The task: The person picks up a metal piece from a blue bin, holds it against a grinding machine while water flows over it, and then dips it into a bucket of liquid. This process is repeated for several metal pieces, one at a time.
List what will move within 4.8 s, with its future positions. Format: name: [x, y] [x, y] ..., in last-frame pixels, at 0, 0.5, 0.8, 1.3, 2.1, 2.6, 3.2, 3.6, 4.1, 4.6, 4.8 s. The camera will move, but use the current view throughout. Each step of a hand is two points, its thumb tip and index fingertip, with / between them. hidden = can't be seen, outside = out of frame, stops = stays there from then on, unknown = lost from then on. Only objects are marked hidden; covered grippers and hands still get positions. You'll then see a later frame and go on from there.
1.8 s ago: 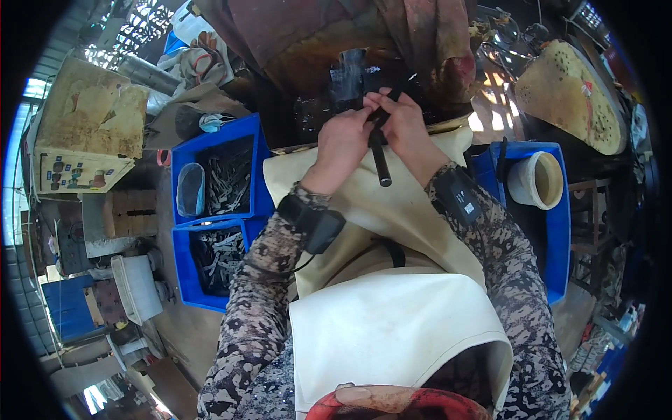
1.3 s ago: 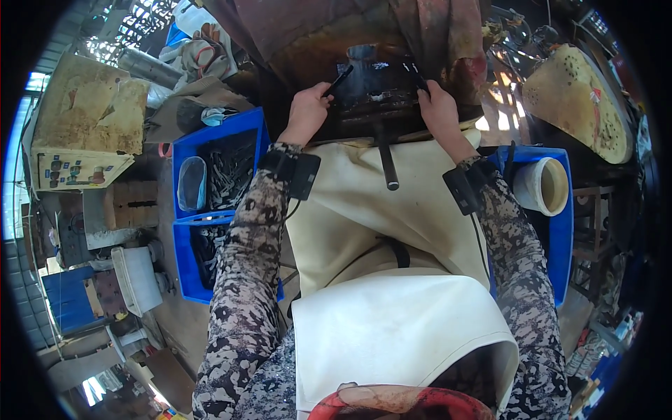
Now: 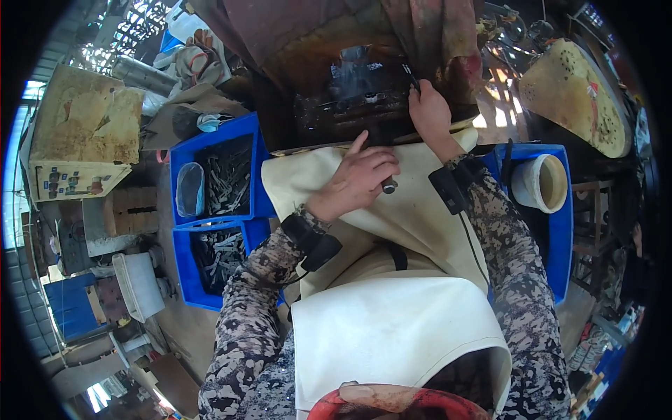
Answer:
metal lever handle with clamp: [381, 160] [351, 41] [346, 28] [344, 24] [334, 21] stops
grey flat metal blade: hidden hidden hidden hidden hidden [225, 240] [206, 196] hidden hidden hidden hidden
dark flat metal blade: hidden hidden hidden hidden hidden hidden hidden hidden hidden [231, 175] [215, 177]
left hand: [377, 180]/[398, 170] [362, 34]/[353, 16] [352, 8]/outside [344, 6]/outside [216, 247]/[216, 244] [247, 235]/[246, 229] [214, 201]/[211, 193] [250, 178]/[247, 166] [245, 180]/[244, 174] [237, 175]/[233, 178] [224, 172]/[224, 179]
right hand: [413, 87]/[419, 90] [415, 87]/[420, 91] [414, 88]/[419, 91] [415, 88]/[420, 91] [418, 78]/[426, 76] [422, 82]/[429, 77] unknown

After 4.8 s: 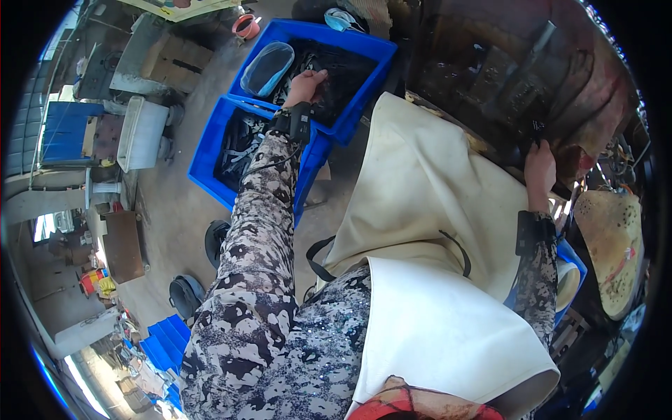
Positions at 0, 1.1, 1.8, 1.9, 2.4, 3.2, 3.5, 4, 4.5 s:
dark flat metal blade: [316, 72] [391, 81] [436, 61] [448, 58] hidden hidden hidden hidden hidden
left hand: [328, 75]/[323, 81] [397, 88]/[399, 76] [418, 74]/[430, 61] [433, 67]/[448, 51] [427, 73]/[440, 73] [425, 80]/[432, 78] [425, 79]/[433, 79] [429, 81]/[437, 81] [429, 84]/[437, 83]
right hand: [535, 143]/[538, 146] [528, 140]/[528, 140] [526, 140]/[527, 140] [519, 140]/[520, 139] [515, 135]/[517, 133] [517, 137]/[517, 134] [520, 138]/[520, 132] [522, 139]/[525, 136] [522, 143]/[524, 138]

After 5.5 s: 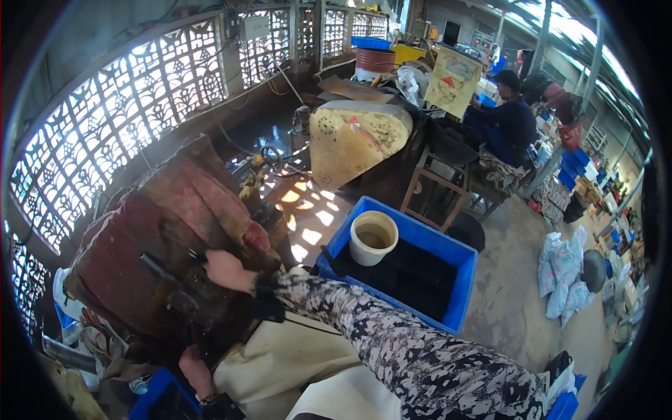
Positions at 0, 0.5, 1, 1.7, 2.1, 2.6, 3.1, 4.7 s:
metal lever handle with clamp: [164, 274] [162, 272] [169, 276] [182, 289] stops
bunch of dark metal blades: [198, 257] [139, 242] [141, 242] hidden hidden hidden hidden hidden
right hand: [205, 266]/[210, 263] [138, 257]/[147, 236] [140, 253]/[151, 242] stops

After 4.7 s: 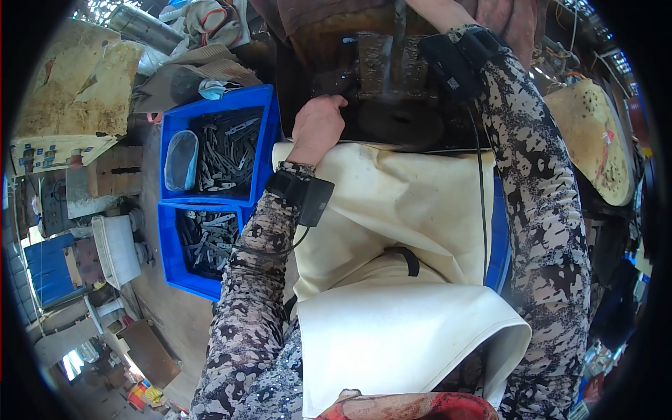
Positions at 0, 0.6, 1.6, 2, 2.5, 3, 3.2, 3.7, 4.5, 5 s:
metal lever handle with clamp: [398, 40] [398, 39] [397, 40] [397, 37] [420, 80] [407, 163] [407, 161] [407, 174] stops
bunch of dark metal blades: hidden hidden hidden hidden [428, 74] [397, 203] [414, 179] [433, 114] [456, 82] [457, 89]
dark flat metal blade: [342, 88] [342, 87] [342, 87] [339, 85] hidden hidden hidden hidden [369, 65] [380, 88]
left hand: [333, 112]/[342, 104] [335, 110]/[342, 105] [334, 112]/[343, 105] [333, 108]/[340, 102] [325, 94]/[334, 82] [344, 94]/[345, 95] [346, 96]/[346, 98] [389, 113]/[381, 116] [344, 83]/[357, 65] [358, 91]/[373, 85]
right hand: outside outside outside outside [415, 81]/[424, 72] [405, 210]/[409, 196] [405, 193]/[408, 185] [429, 99]/[423, 96] [450, 99]/[448, 94] [458, 104]/[462, 97]

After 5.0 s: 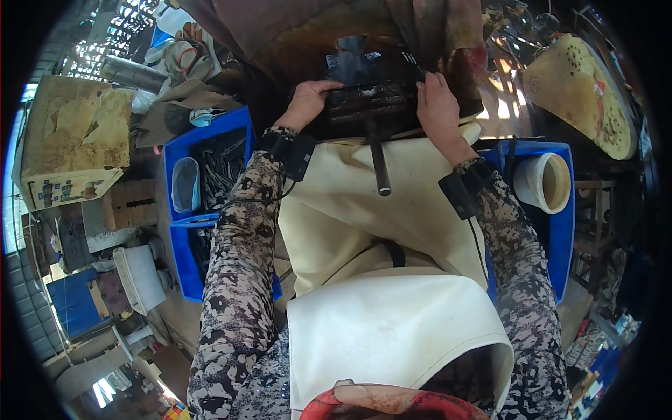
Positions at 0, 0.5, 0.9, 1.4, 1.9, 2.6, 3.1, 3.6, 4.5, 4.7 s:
metal lever handle with clamp: [378, 163] [378, 163] [378, 163] [377, 156] [344, 20] [336, 16] stops
left hand: [327, 94]/[341, 86] [328, 97]/[344, 87] [320, 103]/[335, 89] [374, 175]/[391, 164] outside outside [338, 100]/[341, 95] [352, 102]/[352, 99] [357, 103]/[356, 100] [360, 103]/[360, 102]
right hand: [420, 84]/[423, 76] [418, 84]/[422, 80] [418, 85]/[423, 82] [420, 82]/[425, 78] [421, 81]/[424, 78] [414, 80]/[419, 77] [407, 79]/[415, 77] [409, 81]/[411, 85] [408, 88]/[415, 89] [415, 85]/[422, 83]

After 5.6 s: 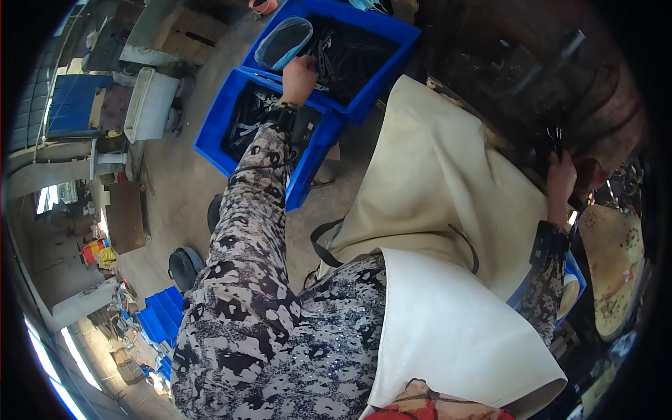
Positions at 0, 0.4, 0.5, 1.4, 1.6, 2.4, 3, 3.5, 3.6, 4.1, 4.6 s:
bunch of dark metal blades: [556, 144] [561, 150] [562, 153] [565, 154] [563, 152] [564, 156] [551, 149] [550, 144] stops
dark flat metal blade: hidden hidden hidden hidden [345, 54] [346, 48] [488, 60] [494, 92] [494, 92] [495, 89] [583, 25]
left hand: [311, 66]/[314, 61] [331, 65]/[321, 56] [334, 63]/[319, 59] [356, 77]/[360, 76] [343, 70]/[349, 62] [352, 62]/[351, 63] [479, 69]/[484, 71] [488, 98]/[487, 91] [487, 97]/[487, 91] [485, 95]/[488, 87] [580, 40]/[576, 28]
right hand: [553, 152]/[559, 151] [558, 161]/[562, 162] [559, 166]/[563, 166] [563, 167]/[567, 166] [562, 163]/[567, 163] [562, 165]/[565, 167] [549, 159]/[551, 162] stops

